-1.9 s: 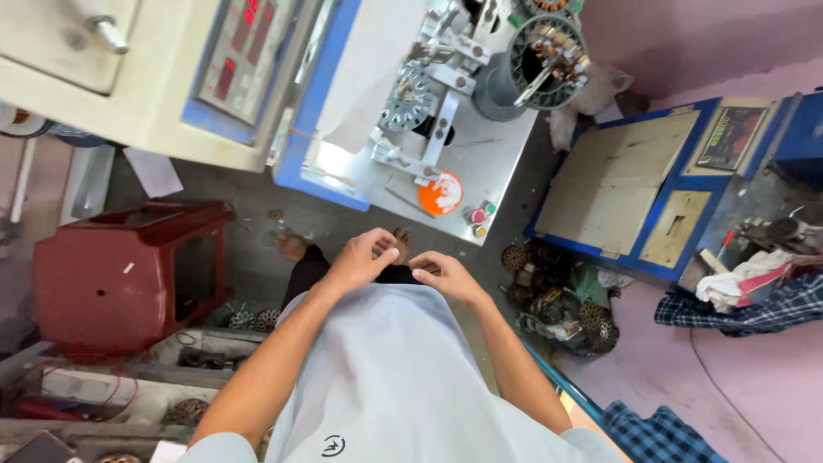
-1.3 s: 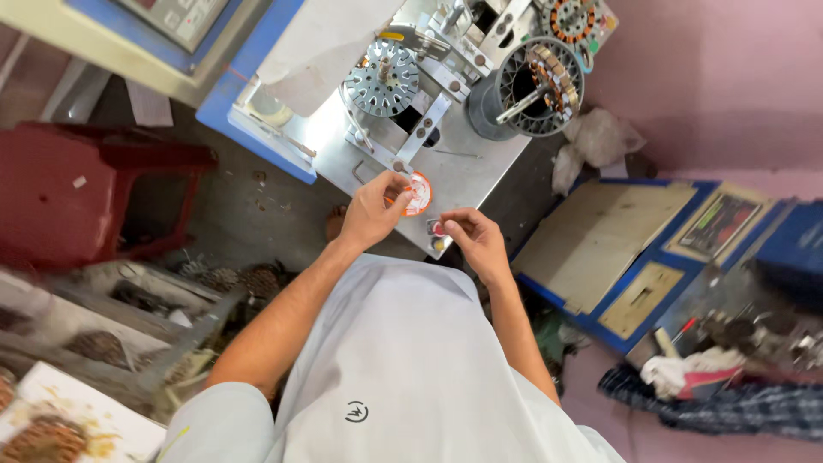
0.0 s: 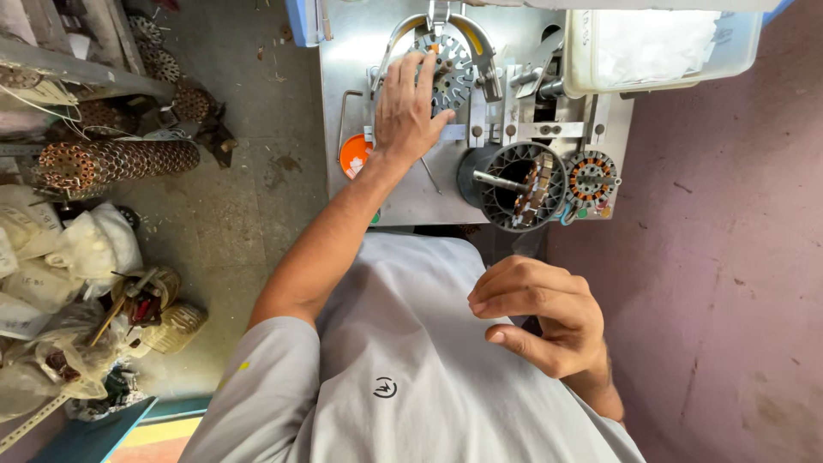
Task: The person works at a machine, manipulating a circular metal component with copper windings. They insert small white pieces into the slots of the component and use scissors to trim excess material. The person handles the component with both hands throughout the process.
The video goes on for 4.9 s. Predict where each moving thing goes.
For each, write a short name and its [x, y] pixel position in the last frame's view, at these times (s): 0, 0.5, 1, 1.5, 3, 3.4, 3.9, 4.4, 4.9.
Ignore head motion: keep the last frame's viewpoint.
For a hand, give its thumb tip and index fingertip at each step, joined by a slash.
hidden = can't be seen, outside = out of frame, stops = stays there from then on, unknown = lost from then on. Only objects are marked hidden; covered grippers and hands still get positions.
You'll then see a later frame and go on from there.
thin hex key: [431, 176] [431, 176] [431, 176] [431, 176] [466, 126] [461, 119] [465, 111] [477, 102] [491, 94]
slotted steel stator with one coil: [440, 73] [433, 75] [442, 68] [443, 67] [442, 66] [441, 66] [436, 65] [432, 56] [429, 54]
left hand: [452, 114]/[429, 53] [450, 116]/[417, 59] [462, 107]/[426, 51] [463, 102]/[427, 46] [447, 93]/[448, 86] [437, 84]/[441, 82] [439, 83]/[438, 81] [443, 81]/[424, 70] [455, 77]/[447, 70]
right hand: [488, 339]/[485, 311] [543, 319]/[533, 289] [476, 319]/[469, 290] [460, 324]/[459, 295] [471, 131]/[477, 130] [460, 132]/[467, 127] [462, 130]/[467, 123] [485, 119]/[490, 117] [494, 111]/[499, 107]

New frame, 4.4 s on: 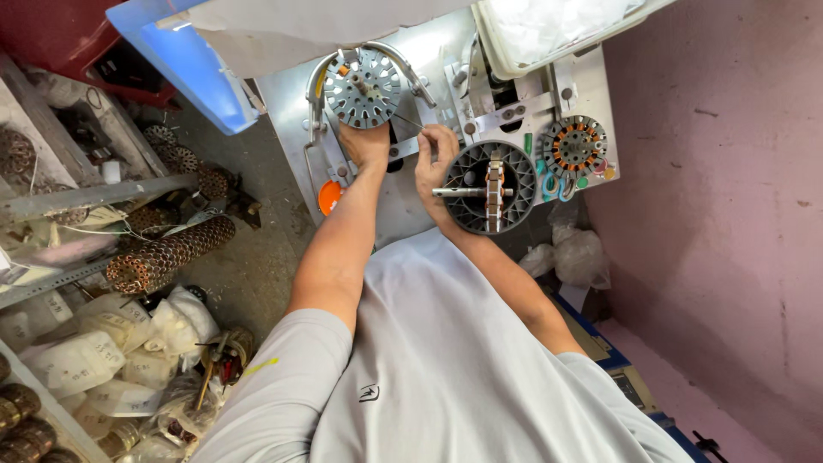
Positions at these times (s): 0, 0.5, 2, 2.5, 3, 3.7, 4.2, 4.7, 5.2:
thin hex key: [408, 122] [423, 108] [425, 109] [429, 108] [433, 102] [431, 96] [430, 103] [325, 190] [252, 146]
left hand: [380, 108]/[360, 104] [393, 99]/[384, 94] [390, 98]/[382, 94] [391, 103]/[392, 97] [403, 96]/[401, 94] [384, 97]/[385, 90] [396, 94]/[399, 91] [329, 185]/[325, 183] [269, 140]/[253, 143]
right hand: [421, 135]/[425, 131] [427, 124]/[431, 119] [435, 108]/[441, 105] [438, 110]/[447, 98] [443, 105]/[446, 98] [431, 113]/[434, 110] [440, 110]/[447, 105] [378, 263]/[370, 238] outside

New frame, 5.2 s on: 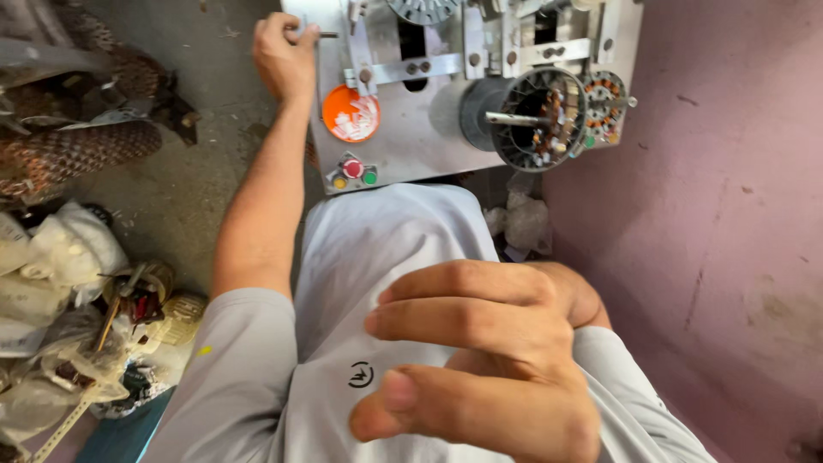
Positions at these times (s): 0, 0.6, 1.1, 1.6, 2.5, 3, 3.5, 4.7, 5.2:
copper-wound stator with steel shaft: [557, 122] [557, 122] [562, 130] [549, 122] [535, 130] [546, 139] [575, 138] [600, 112] [600, 112]
gray plastic spool: [525, 118] [525, 118] [547, 122] [527, 109] [525, 125] [533, 135] [567, 123] stops
thin hex key: [293, 28] [362, 60] stops
bunch of white insulation pieces: hidden hidden hidden hidden hidden outside outside [770, 40] outside
left hand: [311, 26]/[293, 25] [448, 106]/[439, 99] [611, 175]/[635, 75] [579, 157]/[587, 62] [508, 150]/[524, 102] [510, 146]/[515, 122] [619, 111]/[633, 82] [709, 133]/[722, 113] outside
right hand: [345, 416]/[414, 372] [775, 423]/[681, 434] outside [586, 111]/[596, 80] outside outside outside outside/[776, 37] outside

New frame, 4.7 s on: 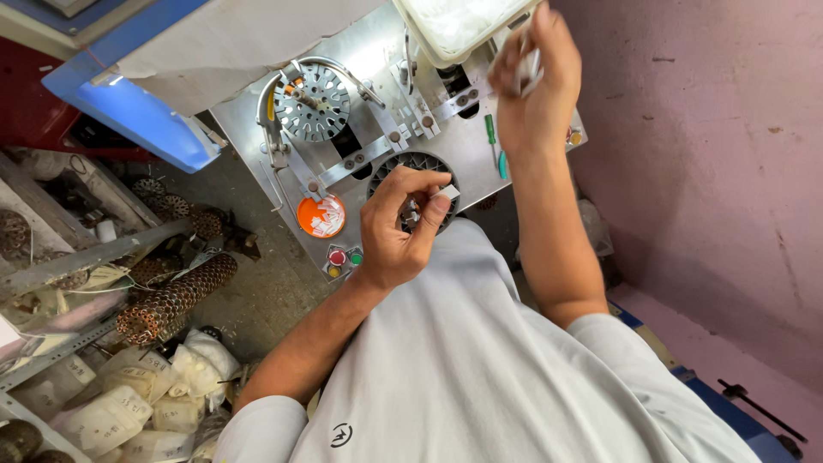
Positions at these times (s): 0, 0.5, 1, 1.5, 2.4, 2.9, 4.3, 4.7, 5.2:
copper-wound stator with steel shaft: [414, 208] [414, 208] [414, 208] [414, 208] [414, 208] [414, 208] [414, 208] [414, 208] [406, 188]
bunch of white insulation pieces: [525, 69] outside [547, 47] [532, 140] [496, 191] [474, 223] [475, 230] [469, 230] hidden
small white insulation piece: [447, 193] hidden hidden hidden [427, 219] [429, 225] [429, 221] [425, 229] [426, 200]
left hand: [449, 195]/[446, 178] outside outside [450, 231]/[479, 196] [420, 221]/[419, 209] [423, 231]/[421, 218] [417, 223]/[411, 213] [415, 233]/[407, 228] [428, 234]/[404, 197]
right hand: [549, 26]/[529, 65] outside outside [557, 107]/[537, 121] [505, 181]/[496, 185] [435, 228]/[439, 221] [437, 217]/[444, 212] [433, 226]/[439, 219] [433, 202]/[431, 190]

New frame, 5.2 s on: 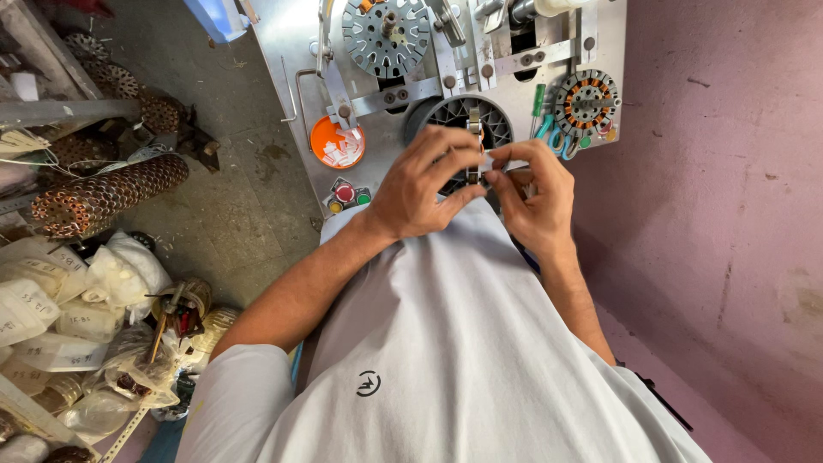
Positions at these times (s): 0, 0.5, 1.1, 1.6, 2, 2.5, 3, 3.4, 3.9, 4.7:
left hand: [480, 200]/[476, 153] [478, 183]/[469, 116] [439, 104]/[425, 81] [468, 154]/[465, 152] [461, 157]/[466, 149] [462, 156]/[466, 150] [466, 160]/[466, 151] [474, 159]/[473, 150] [500, 197]/[499, 190] [488, 169]/[485, 158]
right hand: [491, 167]/[497, 153] [490, 151]/[488, 144] [490, 157]/[493, 148] [492, 159]/[497, 148] [485, 159]/[489, 152] [484, 159]/[488, 149] [492, 161]/[495, 151] [534, 148]/[518, 124] [555, 165]/[494, 129] [502, 181]/[508, 180]

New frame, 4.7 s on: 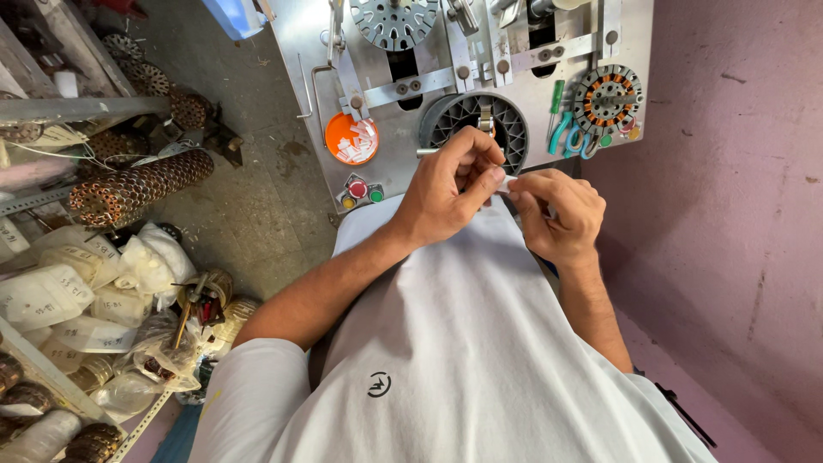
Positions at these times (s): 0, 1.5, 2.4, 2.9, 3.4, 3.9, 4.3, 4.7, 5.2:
copper-wound stator with steel shaft: [486, 131] [486, 150] [490, 139] [486, 144] [486, 147] [489, 139] [491, 125] stops
bunch of white insulation pieces: hidden hidden hidden hidden hidden hidden [526, 191] [532, 187] [557, 200]
small white insulation piece: [505, 184] [497, 147] [496, 154] [498, 153] [492, 154] [495, 147] hidden hidden hidden
left hand: [498, 171]/[495, 159] [495, 202]/[493, 120] [482, 163]/[478, 146] [474, 153]/[477, 146] [474, 154]/[478, 148] [478, 153]/[480, 142] [511, 187]/[512, 178] [509, 184]/[498, 176] [509, 182]/[500, 167]
right hand: [513, 182]/[519, 182] [504, 151]/[506, 143] [502, 152]/[508, 147] [504, 158]/[511, 149] [496, 155]/[501, 148] [505, 156]/[508, 149] [583, 134]/[511, 132] [553, 151]/[519, 161] [518, 173]/[526, 172]

